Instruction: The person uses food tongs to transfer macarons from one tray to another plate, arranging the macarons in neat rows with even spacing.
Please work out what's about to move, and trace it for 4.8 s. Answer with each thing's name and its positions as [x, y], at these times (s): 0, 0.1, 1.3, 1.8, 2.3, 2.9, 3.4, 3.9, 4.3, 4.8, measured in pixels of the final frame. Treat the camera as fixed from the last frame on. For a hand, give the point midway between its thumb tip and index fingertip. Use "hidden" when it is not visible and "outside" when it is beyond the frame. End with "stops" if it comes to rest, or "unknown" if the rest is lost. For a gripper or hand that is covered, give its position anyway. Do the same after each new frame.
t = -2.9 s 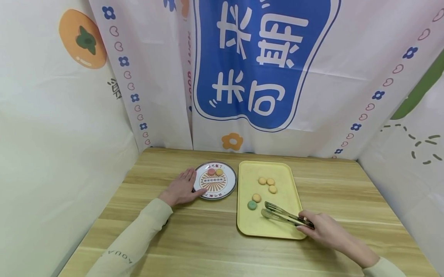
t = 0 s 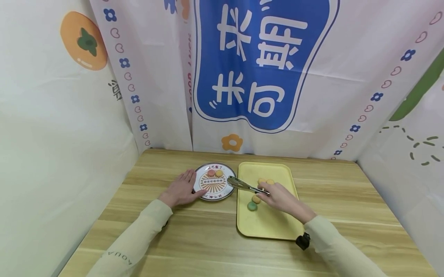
metal food tongs: [248, 188] [246, 187] [232, 181] [228, 181] [225, 181] [225, 181] [226, 179] [226, 174] [228, 172] [234, 175]
green macaron: [232, 182] [230, 181] [218, 176] [215, 177] stops
right hand: [251, 194] [249, 193] [234, 186] [229, 186] [226, 187] [227, 187] [228, 184] [227, 180] [229, 179] [238, 182]

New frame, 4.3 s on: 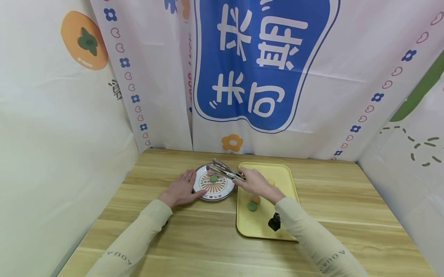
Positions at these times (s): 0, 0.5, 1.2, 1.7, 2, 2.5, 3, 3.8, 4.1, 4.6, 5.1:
metal food tongs: [228, 172] [234, 175] [243, 181] [252, 187] [257, 191] [266, 199] [269, 205] [271, 208] stops
right hand: [229, 179] [237, 182] [247, 188] [255, 194] [259, 198] [268, 206] [271, 212] [273, 216] [272, 217] [272, 217] [272, 214]

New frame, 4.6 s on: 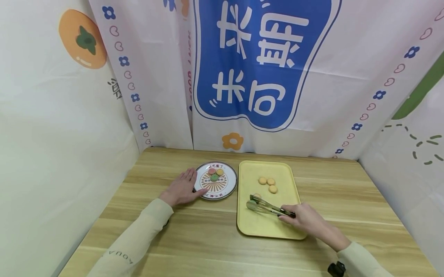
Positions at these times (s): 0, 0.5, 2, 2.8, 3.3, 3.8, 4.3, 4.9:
metal food tongs: [271, 208] [271, 208] [266, 200] [256, 190] [249, 186] [244, 183] [240, 180] [240, 180]
green macaron: [253, 204] [253, 203] [248, 194] [238, 184] [233, 180] [228, 177] stops
right hand: [272, 216] [273, 213] [268, 205] [257, 195] [251, 189] [245, 190] stops

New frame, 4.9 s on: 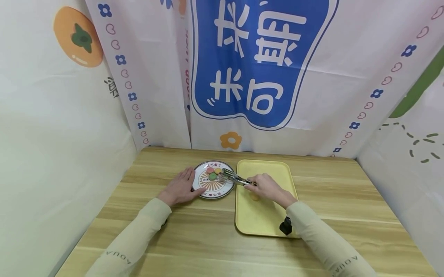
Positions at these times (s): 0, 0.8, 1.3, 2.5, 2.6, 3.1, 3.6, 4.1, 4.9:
metal food tongs: [238, 179] [233, 178] [232, 177] [244, 177] [246, 179] [255, 182] [266, 189] [273, 197] [272, 200]
right hand: [242, 188] [233, 184] [233, 183] [247, 184] [248, 184] [257, 190] [268, 197] [275, 205] [277, 206]

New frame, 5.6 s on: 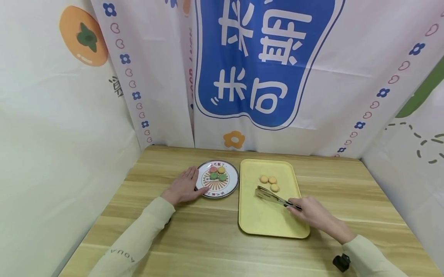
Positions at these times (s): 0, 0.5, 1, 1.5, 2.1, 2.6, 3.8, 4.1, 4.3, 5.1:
metal food tongs: [277, 199] [277, 198] [269, 193] [258, 187] [249, 185] [245, 183] [232, 182] [229, 183] [228, 184] [234, 179]
orange macaron: [260, 193] [260, 191] [252, 185] [242, 181] [235, 179] [232, 178] [219, 178] [215, 180] [213, 181] [214, 183]
right hand: [282, 209] [282, 209] [273, 201] [264, 197] [253, 193] [251, 192] [237, 190] [233, 190] [230, 191] [239, 189]

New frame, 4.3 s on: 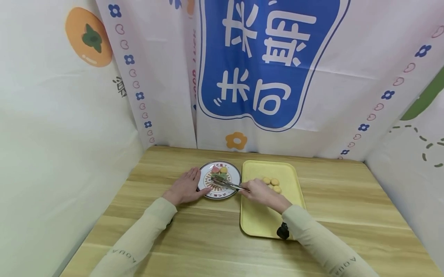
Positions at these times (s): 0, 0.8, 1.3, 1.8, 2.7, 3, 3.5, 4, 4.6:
metal food tongs: [230, 185] [236, 180] [246, 183] [258, 184] [278, 187] [285, 188] [291, 191] [294, 193] [294, 194]
right hand: [232, 192] [241, 190] [251, 192] [260, 191] [282, 196] [289, 197] [292, 198] [296, 200] [295, 202]

